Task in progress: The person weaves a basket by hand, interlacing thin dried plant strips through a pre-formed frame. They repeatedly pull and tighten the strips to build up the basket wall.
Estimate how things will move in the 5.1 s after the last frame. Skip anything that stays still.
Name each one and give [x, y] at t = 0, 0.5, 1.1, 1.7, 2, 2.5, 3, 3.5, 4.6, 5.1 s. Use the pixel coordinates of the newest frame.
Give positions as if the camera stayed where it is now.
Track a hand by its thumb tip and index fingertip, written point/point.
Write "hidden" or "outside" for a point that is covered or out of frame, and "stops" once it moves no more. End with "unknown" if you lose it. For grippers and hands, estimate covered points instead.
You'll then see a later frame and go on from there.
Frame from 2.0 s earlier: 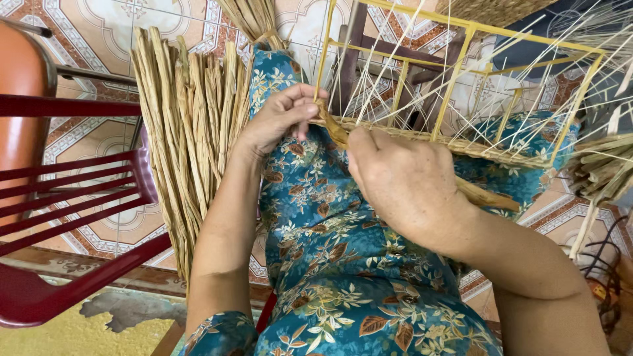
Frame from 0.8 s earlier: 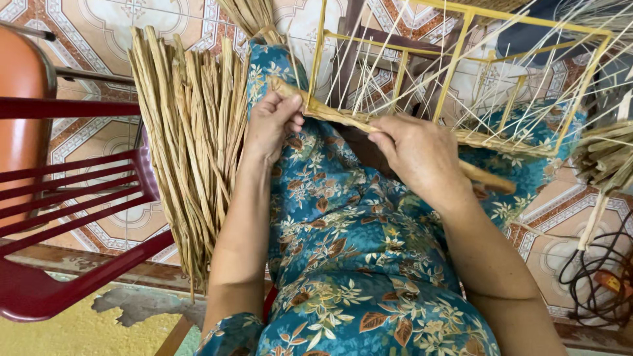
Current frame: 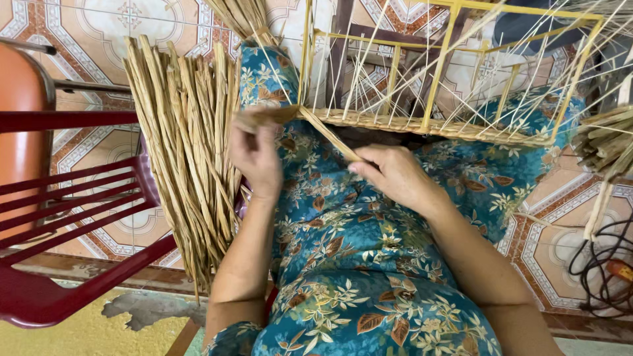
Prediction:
golden dried plant strip: [334, 140] [363, 127] [346, 126] [331, 123] [351, 139] [352, 176] [461, 61] [461, 83] [395, 144] [369, 127]
left hand: [267, 118]/[265, 110] [334, 131]/[335, 109] [307, 106]/[298, 102] [316, 108]/[314, 104] [319, 117]/[332, 105] [317, 103]/[321, 96] [332, 107]/[326, 102] [324, 108]/[325, 107] [308, 103]/[306, 102] [342, 132]/[348, 117]
right hand: [350, 169]/[352, 163] [354, 129]/[364, 100] [354, 112]/[337, 103] [341, 121]/[341, 87] [359, 122]/[364, 119] [364, 205]/[361, 172] [400, 168]/[394, 155] [358, 115]/[349, 113] [402, 158]/[411, 143] [363, 126]/[363, 113]

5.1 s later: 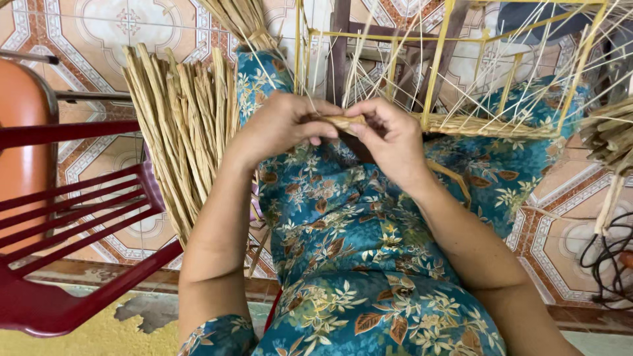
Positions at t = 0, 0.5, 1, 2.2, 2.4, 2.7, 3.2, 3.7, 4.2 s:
yellow wire basket frame with white spokes: [438, 57] [434, 56] [436, 55] [412, 53] [417, 53] [418, 53] [413, 51] [417, 54] [421, 53]
golden dried plant strip: [361, 125] [346, 137] [363, 155] [351, 157] [351, 157] [351, 157] [351, 157] [354, 157] [352, 152]
long tan dried plant strip: hidden hidden hidden hidden hidden [150, 146] [142, 129] [148, 122] [261, 141]
left hand: [334, 132]/[340, 116] [323, 106]/[322, 110] [347, 111]/[359, 103] [150, 115]/[147, 114] [157, 131]/[150, 132] [149, 133]/[146, 136] [147, 133]/[140, 126] [144, 132]/[142, 121] [250, 161]/[251, 148]
right hand: [355, 124]/[354, 110] [348, 121]/[338, 115] [350, 115]/[362, 112] [359, 128]/[356, 107] [368, 128]/[365, 116] [389, 127]/[385, 113] [382, 134]/[375, 121] [352, 145]/[345, 133] [363, 151]/[360, 110]

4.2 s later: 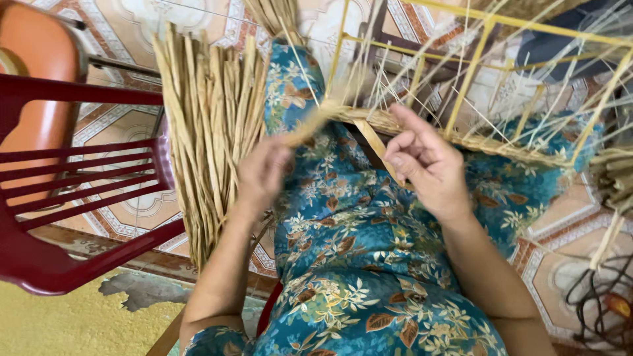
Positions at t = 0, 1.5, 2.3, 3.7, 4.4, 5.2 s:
yellow wire basket frame with white spokes: [470, 75] [480, 82] stops
golden dried plant strip: [386, 158] [403, 174] [397, 166] [475, 170] [417, 196] [417, 208]
long tan dried plant strip: [297, 136] [478, 157] [482, 179] [523, 167] [489, 216] [542, 156]
left hand: [283, 153]/[286, 142] [373, 136]/[367, 131] [379, 117]/[375, 110] [381, 121]/[383, 115] [380, 125]/[383, 116] [393, 124]/[385, 126]
right hand: [398, 158]/[401, 120] [390, 134]/[396, 115] [397, 151]/[407, 144] [415, 186]/[416, 174] [400, 135]/[399, 126] [450, 150]/[465, 121]

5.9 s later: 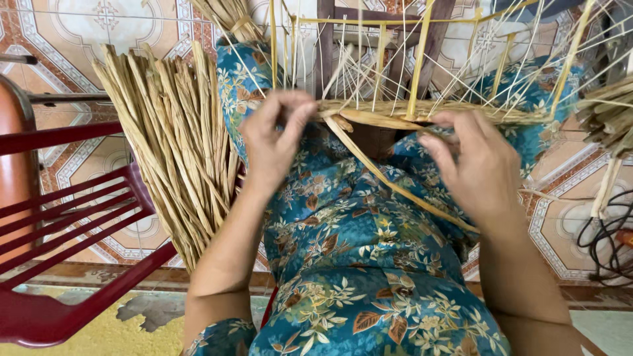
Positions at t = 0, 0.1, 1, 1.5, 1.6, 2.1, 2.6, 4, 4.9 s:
golden dried plant strip: [391, 185] [386, 179] [432, 78] [429, 87] [428, 101] [437, 101] [403, 121] [479, 177] [400, 158]
long tan dried plant strip: [430, 131] [459, 145] [477, 147] [391, 185] [394, 183] [397, 185] [404, 197] [419, 158] [501, 130]
left hand: [319, 104]/[318, 91] [332, 116]/[321, 94] [347, 110]/[341, 104] [345, 107]/[340, 104] [345, 113]/[340, 107] [352, 100]/[351, 99] [362, 115]/[369, 105] [357, 120]/[353, 104] [376, 111]/[384, 109]
right hand: [420, 138]/[439, 119] [379, 159]/[400, 127] [368, 132]/[370, 116] [372, 112]/[362, 94] [363, 111]/[351, 88] [397, 119]/[382, 110] [397, 125]/[411, 121] [377, 99]/[369, 97] [431, 167]/[431, 146]

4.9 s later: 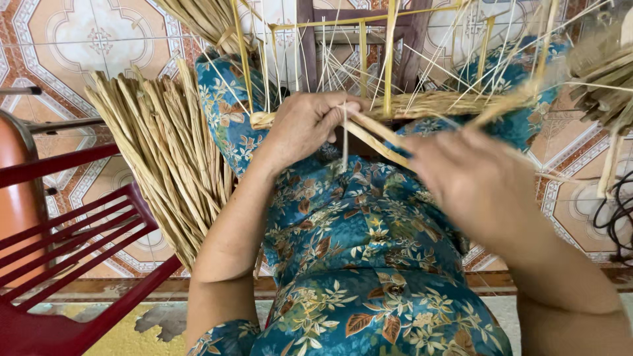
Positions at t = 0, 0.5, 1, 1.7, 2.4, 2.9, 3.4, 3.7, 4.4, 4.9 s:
golden dried plant strip: [388, 152] [401, 158] [426, 169] [408, 127] [473, 120] [507, 73] [480, 113] [478, 140] [412, 151] [406, 138]
long tan dried plant strip: [485, 117] [496, 128] [466, 139] [527, 160] [414, 162] [416, 162] [411, 158] [418, 166] [498, 78] [387, 36]
left hand: [358, 108]/[367, 104] [358, 104]/[361, 108] [353, 103]/[362, 98] [359, 121]/[357, 112] [353, 96]/[352, 97] [372, 105]/[371, 99] [364, 124]/[352, 99] [372, 110]/[373, 103] [379, 116]/[371, 105] [378, 94]/[369, 97]
right hand: [414, 162]/[412, 140] [423, 164]/[420, 149] [465, 143]/[462, 147] [422, 136]/[422, 123] [390, 126]/[376, 105] [407, 120]/[407, 91] [411, 96]/[416, 96] [437, 131]/[432, 125] [422, 113]/[405, 100] [395, 52]/[402, 29]

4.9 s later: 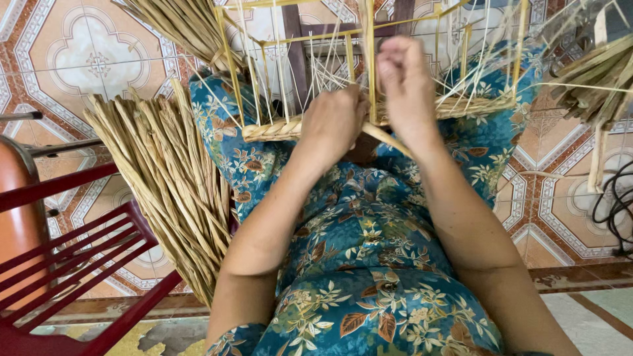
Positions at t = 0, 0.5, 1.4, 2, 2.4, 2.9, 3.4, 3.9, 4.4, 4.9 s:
golden dried plant strip: [394, 141] [409, 138] [428, 167] [481, 69] [419, 58] [486, 115] [480, 125] [428, 142] [422, 149] [418, 144]
long tan dried plant strip: [370, 44] [409, 68] [482, 125] [415, 147] [414, 144] [427, 148] [431, 159] [507, 60] [496, 72] [500, 130]
left hand: [365, 100]/[357, 103] [353, 109]/[352, 83] [353, 132]/[360, 103] [378, 115]/[375, 105] [371, 106]/[373, 103] [395, 106]/[404, 101] [386, 104]/[391, 92] [389, 108]/[386, 105] [403, 96]/[398, 93] [411, 116]/[412, 101]
right hand: [378, 59]/[383, 38] [413, 58]/[410, 44] [445, 143]/[441, 120] [411, 124]/[402, 108] [395, 110]/[384, 103] [498, 105]/[478, 108] [461, 155]/[445, 158] [434, 110]/[421, 100] [412, 102]/[422, 88] [420, 100]/[431, 103]

